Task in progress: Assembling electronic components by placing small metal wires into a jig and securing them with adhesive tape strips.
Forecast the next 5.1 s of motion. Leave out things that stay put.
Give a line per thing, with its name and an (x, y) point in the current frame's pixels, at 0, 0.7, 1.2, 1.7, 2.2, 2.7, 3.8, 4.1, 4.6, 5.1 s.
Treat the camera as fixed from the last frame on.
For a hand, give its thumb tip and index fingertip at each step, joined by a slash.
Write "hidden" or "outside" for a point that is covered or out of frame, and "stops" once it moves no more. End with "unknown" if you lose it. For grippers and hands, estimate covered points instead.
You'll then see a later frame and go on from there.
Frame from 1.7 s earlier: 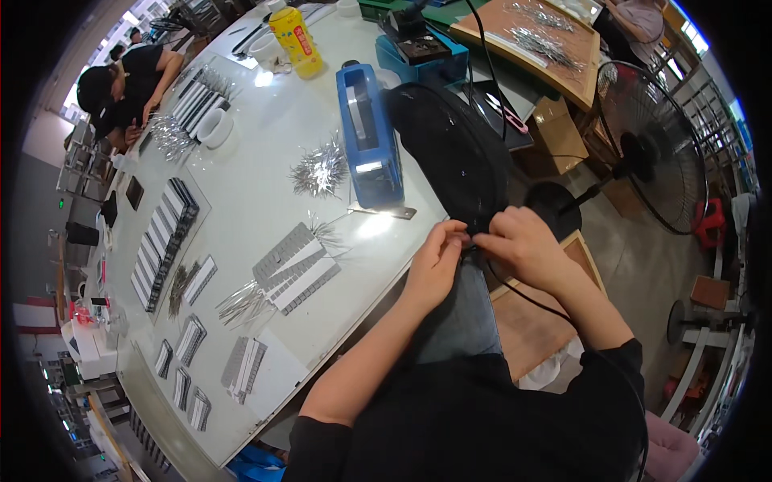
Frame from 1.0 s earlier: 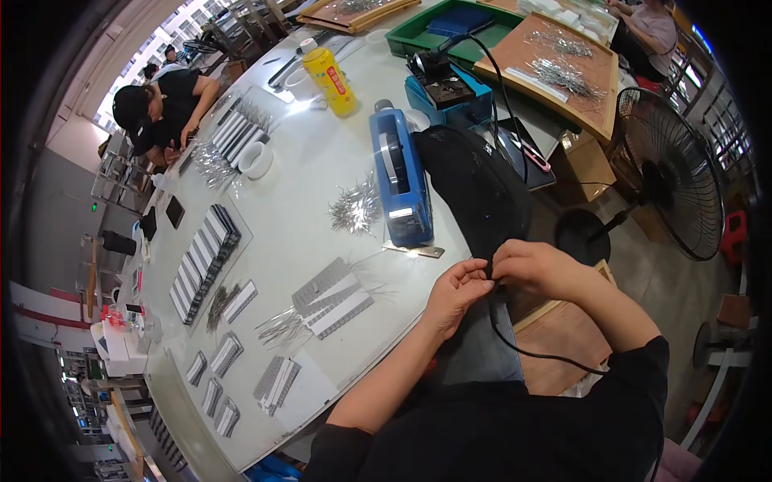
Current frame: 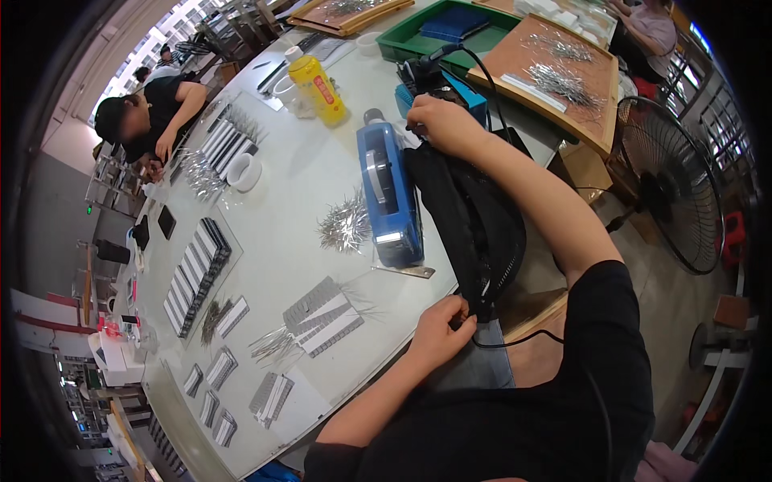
black zippered waist bag: (472, 223) (464, 229) (456, 225) (476, 267) (474, 262) (484, 255) (570, 330) (574, 372) (559, 371) (558, 359)
black cable: (507, 343) (507, 343) (487, 347) (541, 249) (639, 125) (626, 166) (493, 413) (539, 458) (567, 452) (537, 451)
left hand: (475, 317)/(461, 316) (422, 294)/(438, 264) (460, 309)/(473, 292) (467, 119)/(470, 92) (605, 52)/(598, 37) (585, 77)/(577, 70) (715, 384)/(721, 358) (642, 424)/(639, 408) (573, 410)/(572, 392) (530, 436)/(540, 416)
right hand: (419, 131)/(414, 126) (505, 198)/(496, 170) (513, 233)/(489, 207) (501, 231)/(502, 185) (432, 183)/(458, 148) (455, 182)/(456, 163) (598, 315)/(583, 288) (592, 356)/(577, 338) (575, 354)/(569, 344) (574, 335)/(572, 328)

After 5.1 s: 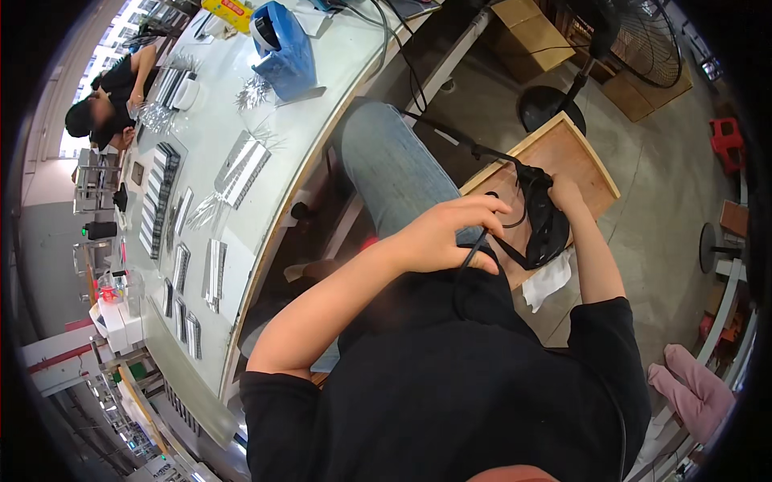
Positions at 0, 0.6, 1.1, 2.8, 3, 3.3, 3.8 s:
black cable: (473, 251) (559, 342) hidden hidden hidden hidden hidden
left hand: (492, 271)/(498, 240) (517, 189)/(511, 167) (386, 284)/(388, 243) unknown
right hand: (554, 190)/(552, 185) (535, 344)/(511, 324) unknown

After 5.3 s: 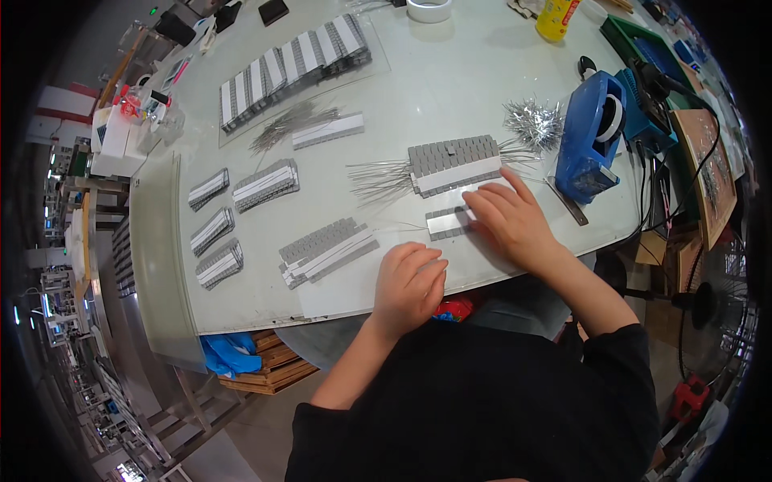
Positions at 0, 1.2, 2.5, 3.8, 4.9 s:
grey and white cell strip with wire leads: (466, 219) (478, 224) (473, 221) (470, 217) (443, 235)
left hand: (439, 274)/(444, 261) (474, 282)/(464, 244) (484, 264)/(476, 228) (483, 261)/(475, 227) (477, 268)/(470, 235)
right hand: (479, 223)/(468, 197) (501, 253)/(516, 217) (491, 254)/(496, 222) (494, 253)/(492, 228) (442, 243)/(447, 218)

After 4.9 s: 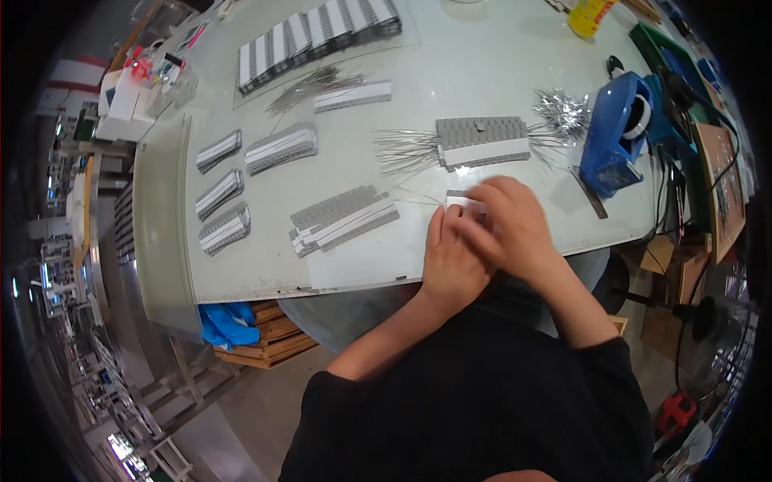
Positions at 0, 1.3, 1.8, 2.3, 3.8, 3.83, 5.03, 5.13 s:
left hand: (495, 252)/(492, 218) (494, 251)/(490, 219) (494, 250)/(491, 219) (494, 251)/(497, 221) (498, 255)/(502, 227) (499, 255)/(502, 228) stops
right hand: (464, 222)/(472, 197) (506, 212)/(516, 219) (510, 214)/(520, 217) (510, 214)/(521, 214) (533, 223)/(533, 214) (532, 224)/(533, 218) (517, 216)/(524, 212) (515, 213)/(525, 204)

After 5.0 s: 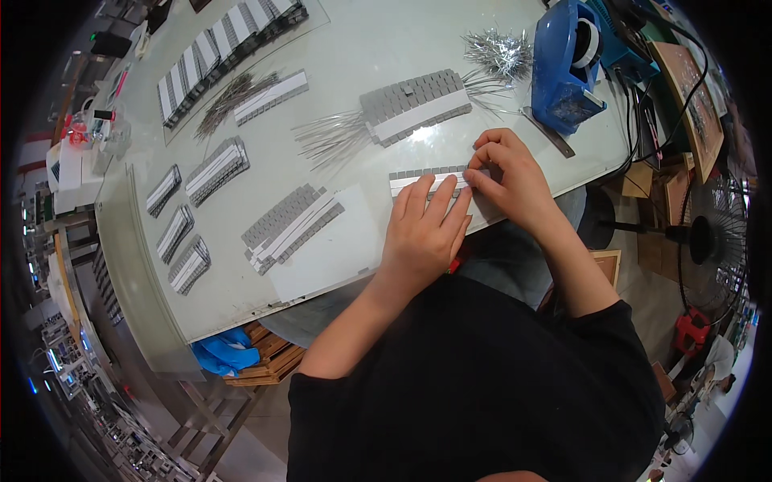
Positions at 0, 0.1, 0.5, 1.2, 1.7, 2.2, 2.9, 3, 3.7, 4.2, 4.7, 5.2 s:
grey and white cell strip with wire leads: (434, 182) (432, 183) (442, 184) (395, 237) (301, 226) (299, 234) hidden hidden hidden hidden hidden hidden
stack of grey and white cell strips: (291, 227) (291, 227) (291, 227) (291, 227) (294, 220) (289, 228) (284, 227) (282, 227) (259, 200) (227, 204) stops
left hand: (463, 220)/(465, 192) (460, 220)/(465, 193) (455, 202)/(446, 163) (400, 259)/(380, 229) (319, 245)/(280, 219) (296, 265)/(244, 244) (293, 254)/(257, 229) (291, 251)/(255, 226) (264, 223)/(241, 195) (265, 242)/(246, 223) (388, 244)/(386, 228) (388, 238)/(385, 228)
right hand: (472, 174)/(480, 167) (470, 171)/(479, 159) (498, 140)/(504, 131) (471, 157)/(465, 146) (358, 203)/(343, 168) (347, 214)/(327, 187) (330, 231)/(307, 209) (328, 233)/(303, 214) (301, 200)/(283, 185) (271, 205)/(253, 190) (449, 123)/(428, 95) (455, 119)/(436, 98)

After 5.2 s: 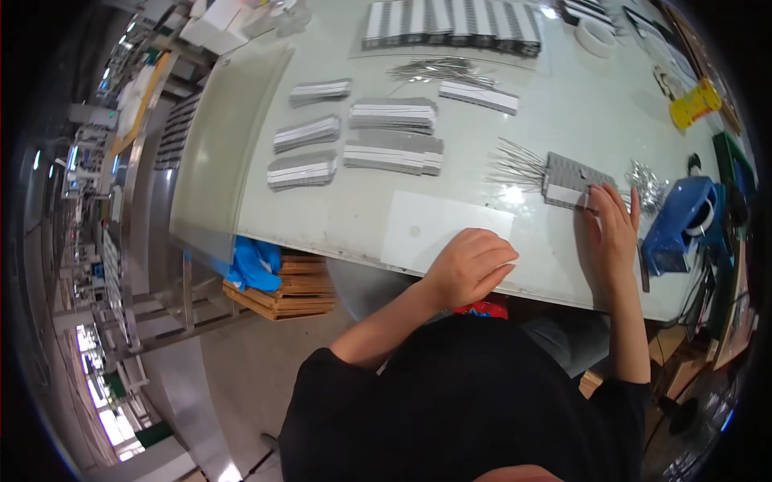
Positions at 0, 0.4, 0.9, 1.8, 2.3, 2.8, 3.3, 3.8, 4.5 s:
grey and white cell strip with wire leads: (579, 200) (565, 223) (551, 245) stops
left hand: (505, 268)/(511, 259) (501, 271)/(511, 261) (509, 289)/(521, 281) unknown
right hand: (594, 214)/(594, 192) (561, 265)/(567, 246) (532, 299)/(549, 263) (557, 288)/(583, 259) (551, 286)/(571, 256) (534, 279)/(552, 245) (524, 230)/(533, 230) (561, 250)/(567, 252) (567, 251)/(577, 246)

